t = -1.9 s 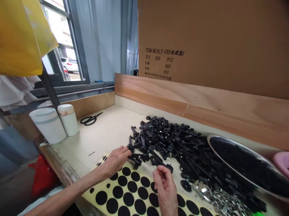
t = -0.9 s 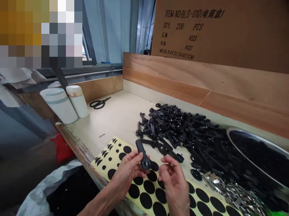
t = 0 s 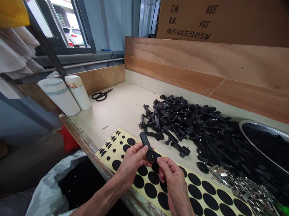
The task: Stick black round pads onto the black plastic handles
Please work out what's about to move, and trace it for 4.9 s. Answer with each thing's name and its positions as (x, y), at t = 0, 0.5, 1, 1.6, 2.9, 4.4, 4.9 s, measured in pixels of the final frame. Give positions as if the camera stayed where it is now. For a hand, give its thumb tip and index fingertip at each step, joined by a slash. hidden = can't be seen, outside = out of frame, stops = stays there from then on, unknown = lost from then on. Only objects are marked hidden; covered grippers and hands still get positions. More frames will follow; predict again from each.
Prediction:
left hand: (149, 145)/(152, 149) (149, 146)/(153, 147) (149, 146)/(153, 147) (151, 149)/(154, 146) (152, 152)/(154, 150) (116, 168)/(118, 167) (113, 177)/(115, 173)
right hand: (159, 157)/(158, 168) (159, 157)/(159, 169) (158, 156)/(157, 166) (158, 157)/(158, 167) (165, 154)/(158, 158) unknown

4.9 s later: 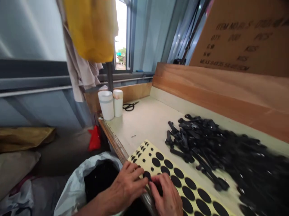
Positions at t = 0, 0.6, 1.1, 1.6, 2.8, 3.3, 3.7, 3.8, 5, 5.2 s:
black plastic handle: (182, 155) (182, 155) (182, 155) (182, 155) (188, 169) (189, 172) (188, 172) (189, 173) (189, 172) (187, 171)
black round pad with hole: (147, 176) (147, 182) (160, 174) (196, 187) (222, 179) (202, 184) (202, 183) (203, 184) (199, 183) (201, 183)
left hand: (145, 189)/(147, 186) (144, 188)/(147, 183) (157, 176)/(154, 181) (190, 174)/(188, 183) (196, 164)/(197, 171) (200, 168)/(199, 175) (198, 167)/(197, 174) (196, 166)/(196, 174) (199, 170)/(199, 175) (202, 177)/(198, 172)
right hand: (151, 185)/(151, 188) (153, 187)/(151, 189) (169, 177)/(166, 171) (203, 196)/(202, 206) (225, 186)/(222, 192) (211, 185)/(208, 198) (212, 190)/(211, 204) (213, 190)/(213, 205) (207, 185)/(206, 199) (208, 186)/(208, 200)

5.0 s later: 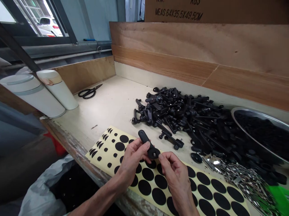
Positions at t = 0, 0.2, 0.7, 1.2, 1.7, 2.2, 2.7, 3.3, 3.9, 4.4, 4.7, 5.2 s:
black plastic handle: (148, 145) (148, 144) (148, 144) (148, 145) (83, 166) hidden hidden hidden hidden hidden hidden hidden
black plastic handle: (172, 140) (172, 140) (172, 140) (172, 140) (172, 140) (172, 140) (172, 140) (172, 140) (172, 140) (172, 140) (166, 139) (147, 142)
black round pad with hole: hidden hidden hidden hidden hidden (122, 140) (121, 140) (120, 145) (158, 149) (160, 150) (162, 150) (165, 151)
left hand: (151, 142)/(154, 146) (154, 148)/(153, 144) (157, 151)/(153, 143) (155, 149)/(154, 143) (79, 183)/(89, 168) (119, 149)/(122, 142) (120, 148)/(123, 141) (115, 142)/(116, 143) (153, 145)/(153, 152) (168, 135)/(171, 138) (162, 141)/(161, 131) (152, 144)/(154, 141)
right hand: (160, 153)/(160, 164) (161, 154)/(161, 164) (160, 155)/(161, 163) (170, 149)/(163, 154) (150, 160)/(146, 161) (127, 141)/(127, 141) (126, 140)/(126, 143) (126, 144)/(127, 147) (163, 151)/(163, 157) (189, 145)/(198, 136) (172, 150)/(186, 134) (175, 152)/(174, 161)

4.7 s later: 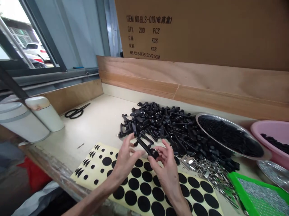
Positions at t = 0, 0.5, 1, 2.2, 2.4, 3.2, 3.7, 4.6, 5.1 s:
black plastic handle: (146, 148) (131, 154) (134, 156) (134, 156) (133, 155) (133, 155) (124, 161) hidden hidden
black round pad with hole: (141, 157) (143, 157) (138, 162) (139, 164) (138, 163) (138, 164) (127, 172) hidden hidden
left hand: (141, 149)/(141, 141) (134, 153)/(136, 151) (135, 153)/(138, 153) (138, 161)/(139, 154) (138, 161)/(137, 153) (137, 159)/(137, 153) (129, 163)/(127, 162) (102, 175)/(106, 165) (103, 174)/(104, 169)
right hand: (150, 156)/(160, 140) (150, 156)/(151, 165) (144, 159)/(144, 169) (144, 161)/(145, 169) (145, 162)/(144, 169) (150, 157)/(143, 160) (133, 163)/(131, 170) (110, 164)/(109, 166) (108, 166)/(106, 168)

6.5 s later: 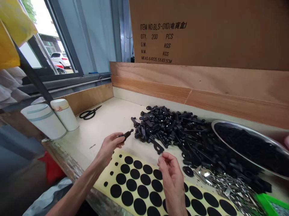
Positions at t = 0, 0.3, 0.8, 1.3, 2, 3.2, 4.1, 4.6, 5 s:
black plastic handle: (125, 136) (148, 166) (140, 156) (140, 155) (139, 155) (139, 155) (139, 158) (137, 155) (129, 158)
black round pad with hole: (158, 148) (159, 149) (160, 151) (145, 163) (144, 163) (144, 165) (145, 165) (143, 163) (135, 168)
left hand: (128, 139)/(128, 136) (142, 170)/(144, 161) (141, 156)/(144, 153) (139, 154)/(141, 150) (139, 154)/(141, 152) (139, 155)/(142, 152) (143, 164)/(143, 155) (141, 158)/(141, 154) (135, 160)/(134, 159)
right hand: (161, 156)/(162, 153) (155, 156)/(162, 145) (163, 156)/(163, 160) (150, 161)/(149, 170) (148, 161)/(148, 170) (148, 162)/(149, 170) (151, 165)/(149, 170) (152, 156)/(148, 162) (139, 166)/(139, 164)

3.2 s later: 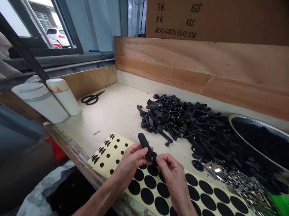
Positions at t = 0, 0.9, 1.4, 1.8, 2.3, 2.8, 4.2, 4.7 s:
black plastic handle: (147, 148) (148, 151) (146, 147) (136, 150) (92, 170) hidden hidden hidden
black round pad with hole: (151, 157) (153, 157) (152, 157) (142, 161) (93, 183) hidden hidden hidden
black round pad with hole: hidden hidden hidden hidden (133, 151) (133, 151) (135, 155) (165, 160)
left hand: (148, 148)/(151, 144) (152, 158)/(152, 148) (151, 152)/(150, 147) (143, 153)/(142, 151) (99, 171)/(101, 167) (120, 160)/(126, 157) (130, 152)/(132, 155) (160, 156)/(159, 163)
right hand: (157, 155)/(157, 164) (161, 159)/(158, 163) (164, 150)/(157, 156) (148, 159)/(147, 156) (134, 183)/(119, 172) (138, 153)/(137, 152) (139, 155)/(141, 159) (171, 161)/(170, 169)

